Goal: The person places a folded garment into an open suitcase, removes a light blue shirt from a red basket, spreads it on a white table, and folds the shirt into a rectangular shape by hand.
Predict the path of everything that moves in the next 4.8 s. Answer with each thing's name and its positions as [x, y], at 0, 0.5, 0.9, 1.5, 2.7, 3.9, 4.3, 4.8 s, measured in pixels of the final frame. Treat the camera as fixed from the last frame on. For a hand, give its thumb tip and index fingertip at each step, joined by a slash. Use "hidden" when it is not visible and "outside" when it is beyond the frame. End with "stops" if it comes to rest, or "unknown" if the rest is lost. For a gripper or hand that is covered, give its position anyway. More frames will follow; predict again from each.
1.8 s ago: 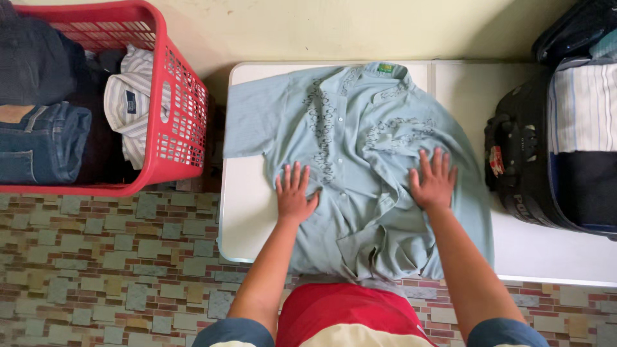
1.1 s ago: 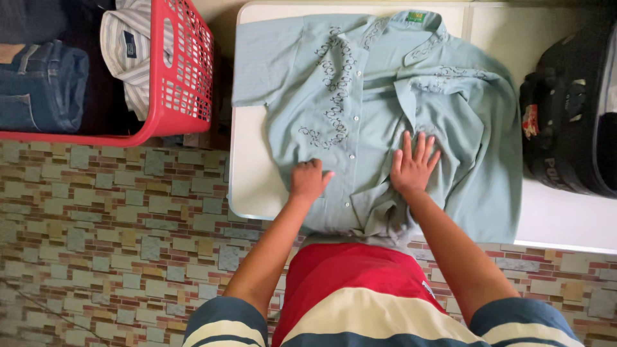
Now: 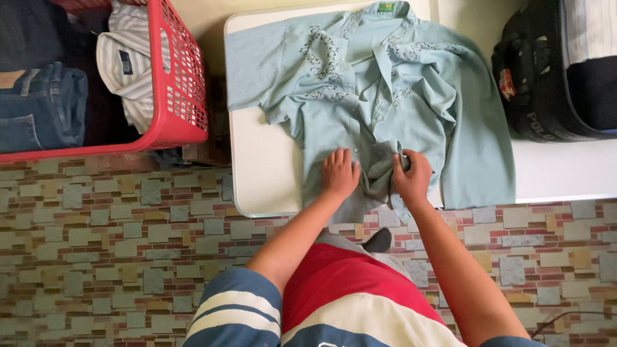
light blue embroidered shirt: [371, 114] [362, 117] [364, 125] [368, 156] [359, 115] [355, 126] stops
left hand: [356, 164]/[349, 153] [344, 179]/[335, 153] [345, 173]/[338, 168] [348, 192]/[346, 184] [333, 33]/[327, 28] [341, 60]/[342, 61] [341, 59]/[342, 59] [348, 55]/[345, 56]
right hand: [395, 157]/[403, 154] [381, 161]/[381, 154] [373, 154]/[382, 147] [380, 170]/[392, 174] [363, 45]/[370, 20] [348, 56]/[349, 57] stops

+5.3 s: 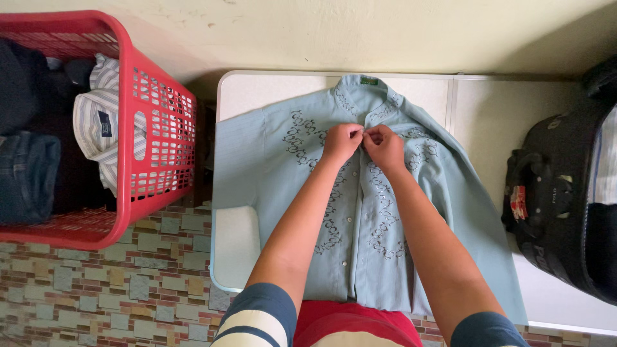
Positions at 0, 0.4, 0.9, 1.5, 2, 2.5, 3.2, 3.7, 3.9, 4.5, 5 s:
light blue embroidered shirt: [362, 212] [362, 212] [362, 212] [363, 212] [358, 216] [361, 221] stops
left hand: [361, 131]/[362, 127] [359, 131]/[359, 127] [360, 128]/[360, 126] [355, 132]/[357, 123] [353, 185]/[348, 169] [353, 185]/[353, 183] [357, 182]/[358, 179] [359, 184]/[357, 180] [357, 181]/[355, 181] [354, 181]/[352, 179] [357, 191]/[355, 179]
right hand: [365, 136]/[368, 135] [362, 138]/[365, 135] [366, 133]/[369, 133] [370, 137]/[366, 128] [369, 174]/[374, 161] [363, 184]/[365, 183] [365, 184]/[368, 179] [362, 187]/[361, 183] [358, 190]/[362, 186] [360, 187]/[358, 188] [365, 186]/[367, 183]

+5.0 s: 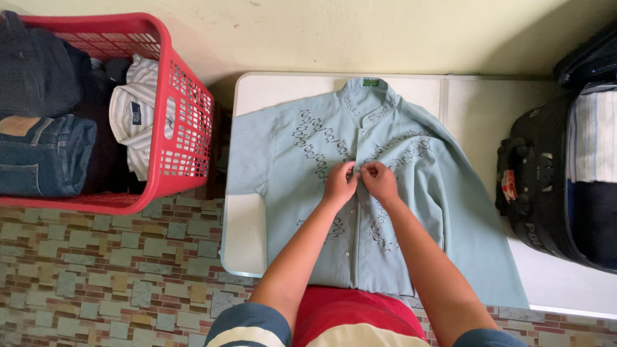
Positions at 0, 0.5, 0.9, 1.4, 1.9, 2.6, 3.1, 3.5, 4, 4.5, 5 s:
left hand: [356, 174]/[354, 164] [352, 195]/[346, 180] [352, 187]/[351, 185] [348, 214]/[345, 213] [354, 210]/[352, 210] [355, 208]/[356, 201] [356, 209]/[356, 203] [357, 203]/[354, 200] stops
right hand: [364, 169]/[365, 167] [366, 188]/[372, 167] [358, 201]/[366, 186] [368, 210]/[371, 209] [361, 212]/[360, 213] [363, 207]/[363, 204] [362, 212]/[361, 209] [359, 212]/[359, 211] [366, 208]/[363, 213] [359, 216]/[362, 216] [360, 211]/[360, 213]

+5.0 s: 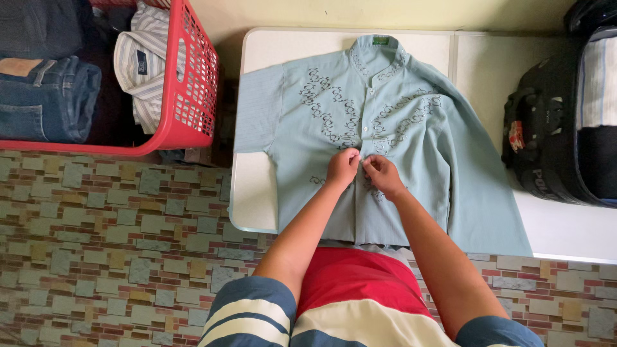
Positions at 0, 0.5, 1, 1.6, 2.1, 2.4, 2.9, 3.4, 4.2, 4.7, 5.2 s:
light blue embroidered shirt: [362, 162] [362, 163] [365, 132] [361, 116] [366, 126] [368, 134] [367, 136] [367, 130] stops
left hand: [359, 156]/[357, 153] [344, 177]/[332, 150] [349, 141]/[337, 114] [347, 110]/[333, 85] [350, 177]/[340, 149] [351, 168]/[341, 140] [342, 168]/[333, 143] [357, 135]/[357, 129] [363, 139]/[363, 136] stops
right hand: [365, 162]/[365, 165] [386, 165]/[399, 144] [389, 130]/[402, 110] [385, 99]/[397, 79] [374, 172]/[382, 151] [376, 163]/[386, 143] [382, 165]/[392, 147] [370, 135]/[375, 130] [372, 140]/[371, 138] stops

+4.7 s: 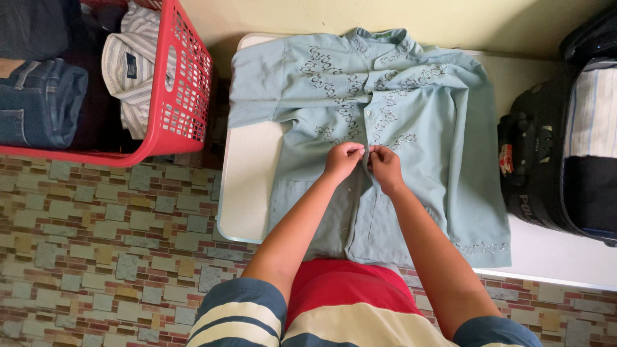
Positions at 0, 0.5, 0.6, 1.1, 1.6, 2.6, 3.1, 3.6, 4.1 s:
left hand: [362, 150]/[362, 147] [362, 148]/[361, 144] [363, 148]/[360, 145] [359, 150]/[358, 144] [351, 190]/[351, 187] [362, 191]/[362, 188] [364, 193]/[360, 191] [359, 189]/[356, 187] [358, 190]/[355, 187]
right hand: [370, 153]/[367, 150] [366, 152]/[369, 151] [364, 152]/[368, 151] [368, 155]/[365, 155] [361, 193]/[374, 182] [369, 194]/[370, 187] [364, 200]/[369, 192] [370, 198]/[370, 193] [361, 193]/[358, 199]

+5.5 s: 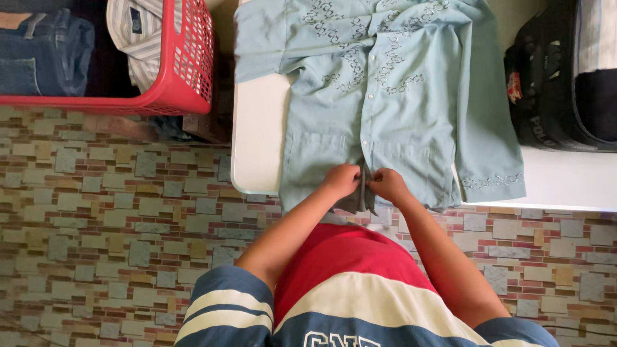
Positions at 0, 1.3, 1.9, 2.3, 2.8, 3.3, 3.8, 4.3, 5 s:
left hand: [358, 181]/[357, 175] [348, 181]/[348, 175] [352, 178]/[352, 176] [354, 177]/[353, 172] [353, 178]/[351, 170] [354, 173]/[352, 170] [354, 170]/[351, 167] [356, 168]/[354, 164] [360, 163]/[358, 159]
right hand: [368, 183]/[374, 181] [363, 174]/[364, 173] [359, 179]/[360, 177] [361, 178]/[361, 174] [363, 180]/[360, 176] [359, 179]/[361, 179] [358, 178]/[361, 176] [363, 173]/[363, 175] [366, 167]/[369, 168]

